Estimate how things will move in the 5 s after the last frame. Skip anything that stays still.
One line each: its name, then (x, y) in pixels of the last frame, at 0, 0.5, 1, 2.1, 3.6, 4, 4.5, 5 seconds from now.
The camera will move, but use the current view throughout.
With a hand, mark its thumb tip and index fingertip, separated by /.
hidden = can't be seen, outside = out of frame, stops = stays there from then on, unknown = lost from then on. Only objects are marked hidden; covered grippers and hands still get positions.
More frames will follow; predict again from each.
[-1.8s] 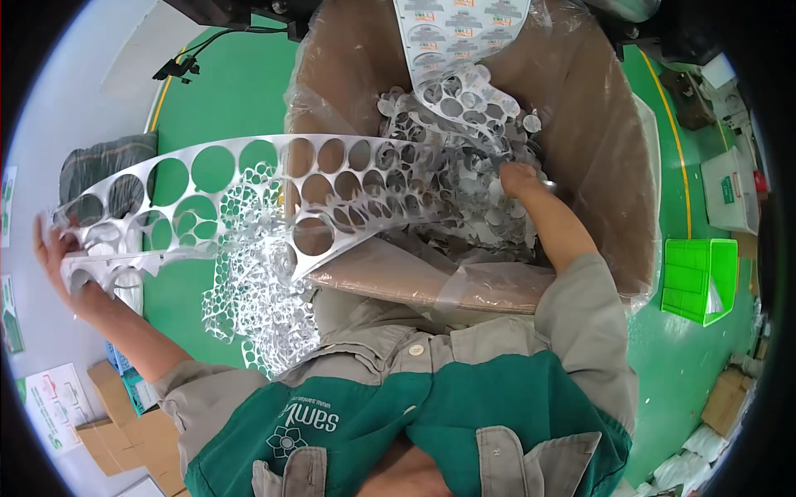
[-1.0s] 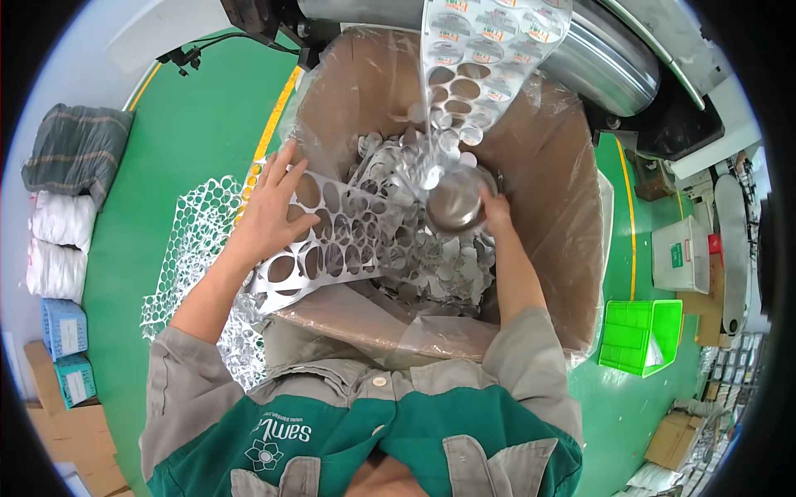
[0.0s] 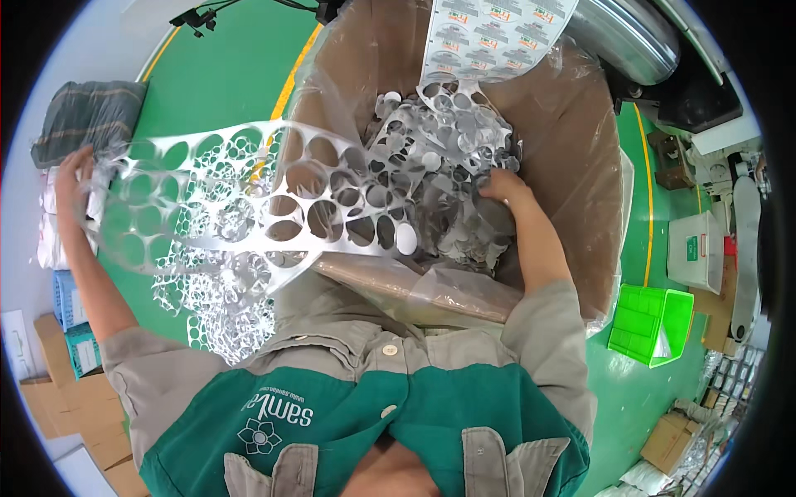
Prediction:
stainless steel bowl: (489, 205) (426, 130) (481, 200) (435, 198) (409, 109) (477, 195) (449, 188) (435, 142)
perforated silver foil strip: (267, 199) (293, 164) (321, 160) (256, 180) (321, 208) (284, 192) (226, 188) (335, 191)
left hand: (87, 153)/(87, 133) (257, 128)/(275, 89) (225, 150)/(225, 145) (38, 129)/(54, 98) (259, 119)/(271, 83) (123, 124)/(123, 99) unknown
right hand: (481, 195)/(492, 179) (536, 88)/(484, 68) (473, 180)/(475, 158) (446, 174)/(457, 157) (491, 106)/(466, 103) (465, 177)/(477, 161) (459, 149)/(454, 157) (466, 128)/(468, 117)

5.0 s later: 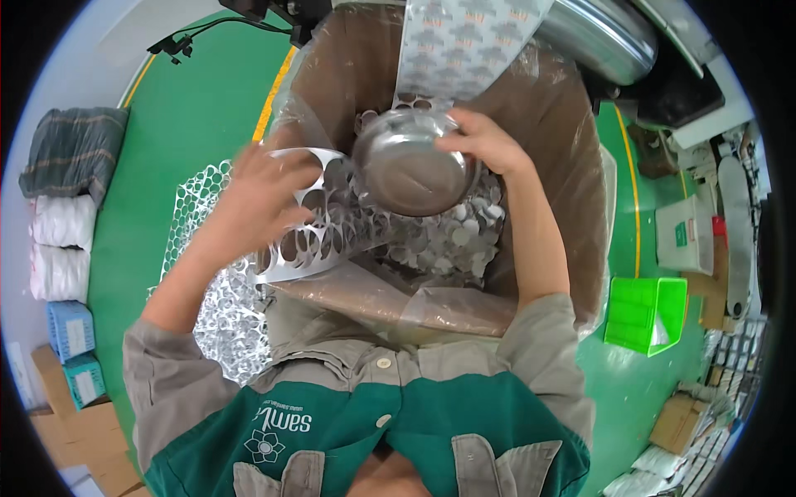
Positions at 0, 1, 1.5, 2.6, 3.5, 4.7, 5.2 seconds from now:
stainless steel bowl: (414, 162) (420, 91) (467, 222) (452, 141) (442, 87) hidden (454, 153)
perforated silver foil strip: (317, 221) (327, 220) (315, 210) (323, 203) (312, 210) (228, 202) (319, 198)
left hand: (283, 206)/(292, 166) (281, 185)/(300, 156) (202, 162)/(219, 144) (285, 168)/(280, 122) (282, 166)/(270, 127) (37, 206)/(36, 189) (279, 186)/(287, 146)
right hand: (445, 145)/(446, 133) (526, 97)/(488, 77) (456, 197)/(458, 178) (455, 136)/(459, 111) (513, 107)/(486, 86) (462, 207)/(473, 192) (451, 153)/(462, 135)

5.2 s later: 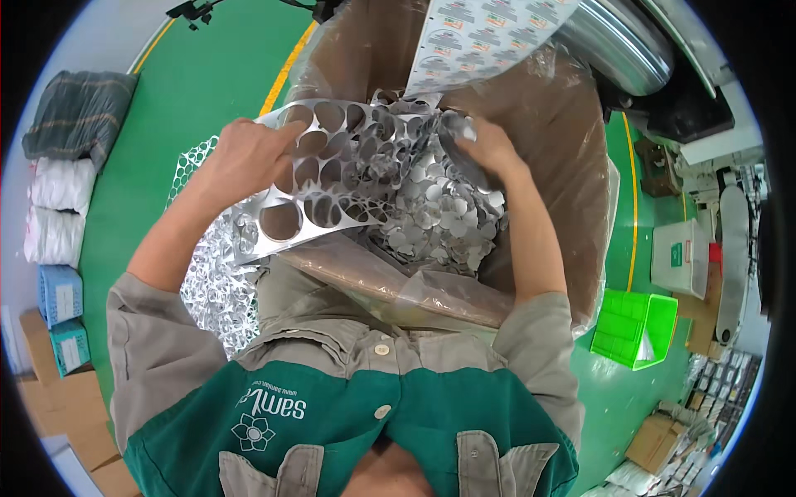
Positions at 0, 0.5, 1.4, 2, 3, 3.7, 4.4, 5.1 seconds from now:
stainless steel bowl: (463, 143) (405, 155) (461, 217) (472, 112) (421, 134) (405, 142) (473, 173) (482, 164)
perforated silver foil strip: (326, 168) (265, 161) (313, 221) (329, 233) (340, 195) (360, 232) (358, 210) (385, 224)
left hand: (287, 152)/(301, 113) (124, 2)/outside (106, 148)/(110, 131) (387, 171)/(385, 168) (345, 110)/(346, 88) (331, 192)/(341, 199) (353, 172)/(360, 140) (301, 214)/(320, 202)
right hand: (459, 142)/(472, 126) (439, 138)/(431, 137) (457, 192)/(464, 183) (521, 137)/(509, 134) (461, 138)/(464, 133) (460, 117)/(443, 125) (491, 151)/(494, 154) (441, 175)/(452, 160)

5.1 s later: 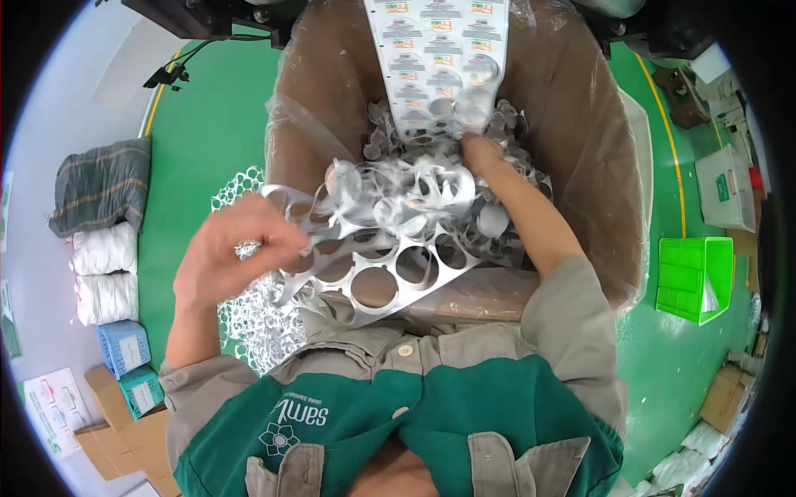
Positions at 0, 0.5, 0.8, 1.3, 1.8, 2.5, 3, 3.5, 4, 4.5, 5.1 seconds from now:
stainless steel bowl: (487, 139) (486, 128) (407, 146) (433, 43) hidden hidden (465, 181) (357, 70) (440, 154) (383, 43) (389, 120)
perforated silver foil strip: (373, 242) (359, 218) (347, 216) (364, 230) (365, 233) (373, 219) (321, 194) (295, 209) (344, 215) (343, 226) (364, 247)
left hand: (288, 255)/(301, 240) (290, 144)/(288, 133) (272, 96)/(275, 83) (316, 177)/(308, 176) (289, 239)/(274, 230) (299, 204)/(282, 207) (90, 149)/(111, 154) unknown
right hand: (454, 160)/(462, 141) (493, 109)/(484, 86) (446, 116)/(444, 113) (544, 16)/outside (435, 160)/(437, 133) (475, 188)/(474, 170) (457, 162)/(470, 145) (489, 22)/(444, 15) (444, 161)/(457, 142) (501, 13)/(467, 4) (435, 97)/(423, 81)

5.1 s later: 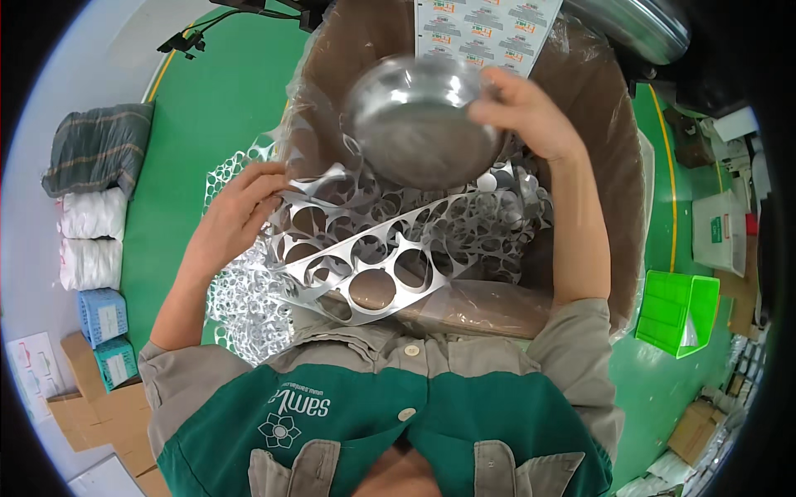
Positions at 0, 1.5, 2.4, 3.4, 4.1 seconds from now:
stainless steel bowl: (423, 122) (454, 79) (437, 170) (507, 82) (487, 196)
perforated silver foil strip: (367, 242) (327, 219) (277, 210) (375, 187) (354, 156)
left hand: (270, 206)/(284, 183) (110, 188)/(118, 178) (65, 134)/(74, 112) (311, 170)/(319, 162) (278, 137)/(265, 116)
right hand: (475, 109)/(463, 90) (557, 66)/(527, 48) (451, 148)/(471, 130) (520, 64)/(525, 46) (480, 178)/(477, 156)

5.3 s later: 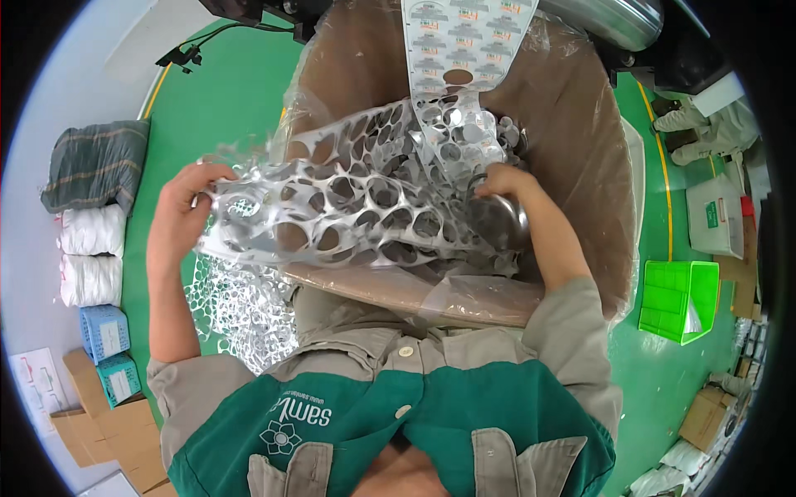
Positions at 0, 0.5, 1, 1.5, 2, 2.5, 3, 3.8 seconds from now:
stainless steel bowl: (496, 214) (384, 154) (452, 170) (476, 117) (409, 85) (488, 164) (443, 189) hidden
perforated silver foil strip: (336, 205) (283, 243) (336, 204) (354, 200) (349, 216) (344, 224) (314, 253) (363, 261)
left hand: (201, 203)/(226, 175) (153, 301)/(158, 289) (152, 225)/(143, 193) (308, 161)/(311, 120) (267, 202)/(283, 173) (193, 229)/(194, 214) (200, 259)/(192, 216) (344, 342)/(364, 328)
right hand: (477, 193)/(485, 171) (433, 120)/(422, 123) (452, 168)/(457, 145) (510, 113)/(505, 114) (504, 60)/(472, 52) (483, 162)/(488, 140) (454, 169)/(462, 159) (455, 175)/(461, 157)

